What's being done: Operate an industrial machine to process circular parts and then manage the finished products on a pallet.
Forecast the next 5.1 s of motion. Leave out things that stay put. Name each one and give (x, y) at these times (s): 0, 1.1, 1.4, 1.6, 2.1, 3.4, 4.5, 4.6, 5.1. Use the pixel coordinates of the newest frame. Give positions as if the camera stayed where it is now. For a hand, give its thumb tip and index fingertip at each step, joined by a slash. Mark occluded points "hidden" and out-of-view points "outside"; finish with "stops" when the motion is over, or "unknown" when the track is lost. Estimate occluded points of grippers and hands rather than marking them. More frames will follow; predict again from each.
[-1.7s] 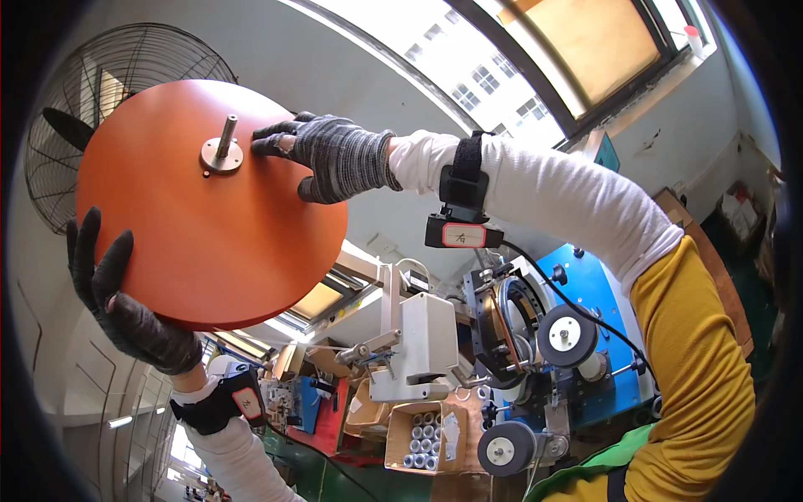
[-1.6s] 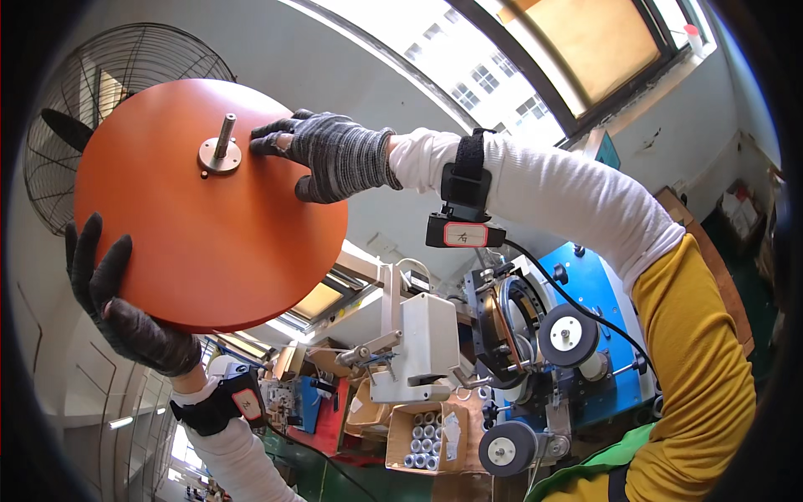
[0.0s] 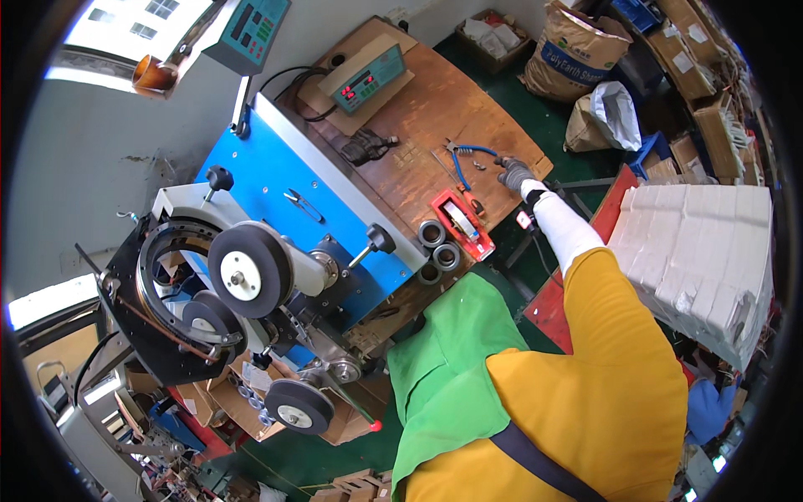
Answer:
metal coil spring: (479, 166) (451, 150) (442, 146) (391, 91) hidden hidden hidden hidden hidden
right hand: (497, 177)/(495, 161) (470, 152)/(471, 153) (445, 143)/(448, 141) (389, 91)/(401, 87) unknown

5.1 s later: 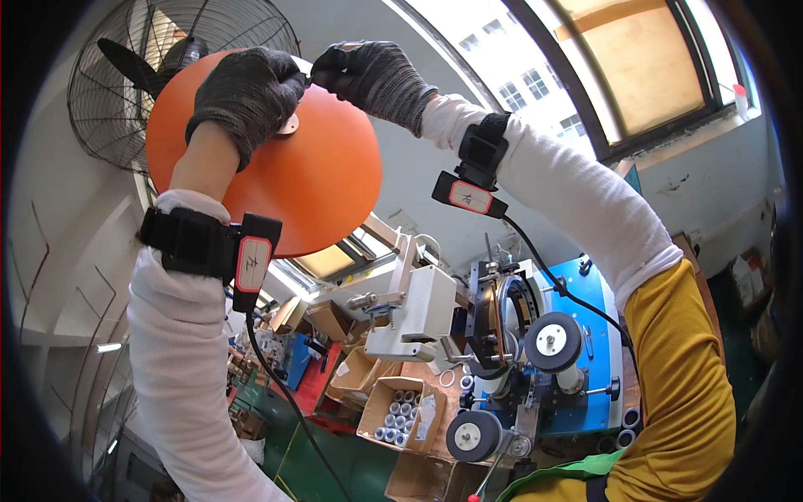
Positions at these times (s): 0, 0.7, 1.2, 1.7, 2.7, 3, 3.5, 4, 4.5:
metal wing nut: (307, 79) (310, 83) (305, 81) (296, 92) stops
clear plastic tape strip: hidden hidden hidden hidden (204, 332) (230, 330) (284, 322) (359, 307) (385, 347)
left hand: (296, 78)/(286, 81) (302, 70)/(297, 64) (298, 67)/(302, 62) (134, 180)/(138, 156) (206, 302)/(209, 290) (234, 302)/(235, 289) (242, 324)/(271, 284) (285, 320)/(324, 282) (295, 455)/(334, 419)
right hand: (322, 81)/(321, 80) (325, 86)/(328, 81) (303, 80)/(305, 66) (344, 72)/(362, 75) (316, 64)/(291, 19) (335, 39)/(322, 37) (322, 47)/(308, 43) (320, 48)/(305, 26) (299, 68)/(286, 44)

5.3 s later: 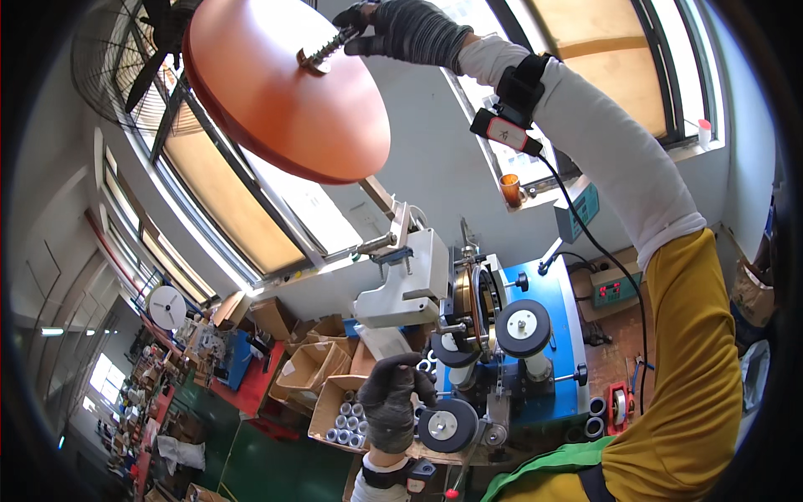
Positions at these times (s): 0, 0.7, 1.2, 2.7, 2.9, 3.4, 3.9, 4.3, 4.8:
clear plastic tape strip: (412, 351) (437, 364) (455, 387) (465, 405) (466, 405) (470, 403) (473, 401) (470, 399) (475, 406)
left hand: (406, 367)/(416, 357) (463, 382)/(470, 376) (480, 396)/(487, 393) (503, 424)/(509, 425) (505, 425)/(511, 425) unknown
right hand: (348, 43)/(346, 24) (353, 35)/(357, 29) (339, 24)/(367, 35) (401, 101)/(419, 123) (405, 107)/(423, 130) (418, 136)/(433, 159) (353, 33)/(371, 57) (374, 30)/(375, 30) (351, 47)/(351, 36)

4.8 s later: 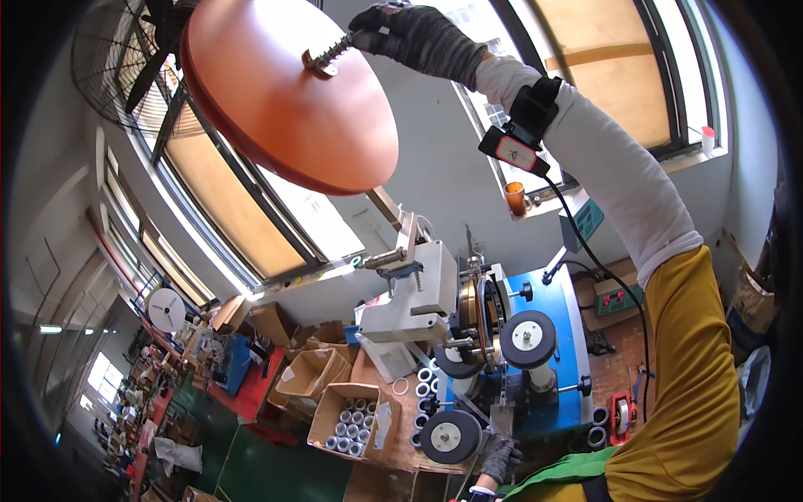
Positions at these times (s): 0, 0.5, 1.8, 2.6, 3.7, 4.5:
small thread snips: hidden hidden (521, 481) outside hidden hidden
clear plastic tape strip: (474, 412) (466, 420) (488, 445) (525, 459) (516, 359) (487, 362)
left hand: (511, 441)/(516, 441) (501, 451)/(507, 446) (472, 501)/(477, 493) outside/(484, 501) (334, 501)/(336, 500) (503, 434)/(507, 430)
right hand: (359, 43)/(359, 33) (522, 214)/(507, 204) (529, 488)/(528, 486) outside (552, 453)/(559, 442) (584, 448)/(583, 441)

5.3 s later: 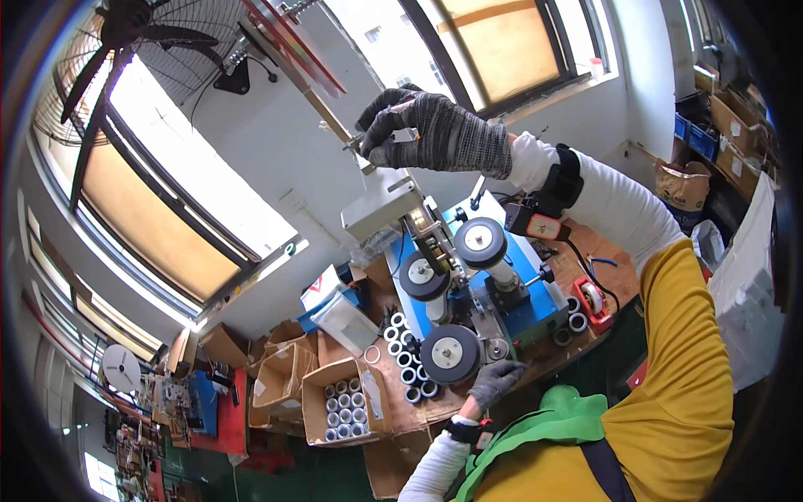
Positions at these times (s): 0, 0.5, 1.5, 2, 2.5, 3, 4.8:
clear plastic tape strip: (370, 169) (359, 141) (359, 155) (369, 161) (361, 141) (361, 130) (321, 151)
left hand: (520, 371)/(522, 367) (241, 398)/(245, 385) (289, 179)/(307, 161) (316, 186)/(326, 159) (324, 151)/(327, 141) (359, 141)/(361, 131) (361, 154)/(369, 143)
right hand: (379, 161)/(372, 144) (337, 121)/(333, 117) (396, 195)/(408, 155) (380, 193)/(380, 182) (376, 182)/(404, 132) (367, 171)/(398, 137) (369, 164)/(370, 161)

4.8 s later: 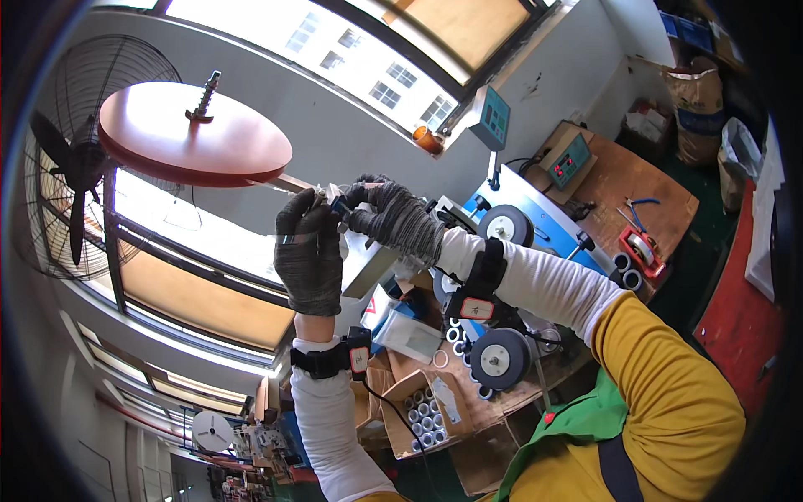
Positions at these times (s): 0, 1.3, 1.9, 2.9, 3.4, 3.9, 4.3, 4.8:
clear plastic tape strip: (320, 191) (358, 151) (536, 363) (490, 313) (464, 286) (518, 336) (456, 288) (456, 288)
gray metal ring core: (631, 280) (631, 280) (631, 280) (631, 280) (631, 280) (633, 282) (563, 288) (504, 284)
left hand: (327, 217)/(329, 205) (333, 292)/(327, 269) (549, 372)/(547, 357) (556, 378)/(557, 373) (550, 394)/(552, 387) (547, 422)/(537, 411) (498, 429)/(493, 419) (483, 398)/(482, 389)
right hand: (344, 218)/(345, 212) (516, 298)/(519, 296) (575, 365)/(575, 361) (638, 337)/(636, 336) (635, 316)/(646, 292) (633, 299)/(642, 274) (572, 306)/(567, 270) (516, 285)/(507, 266)

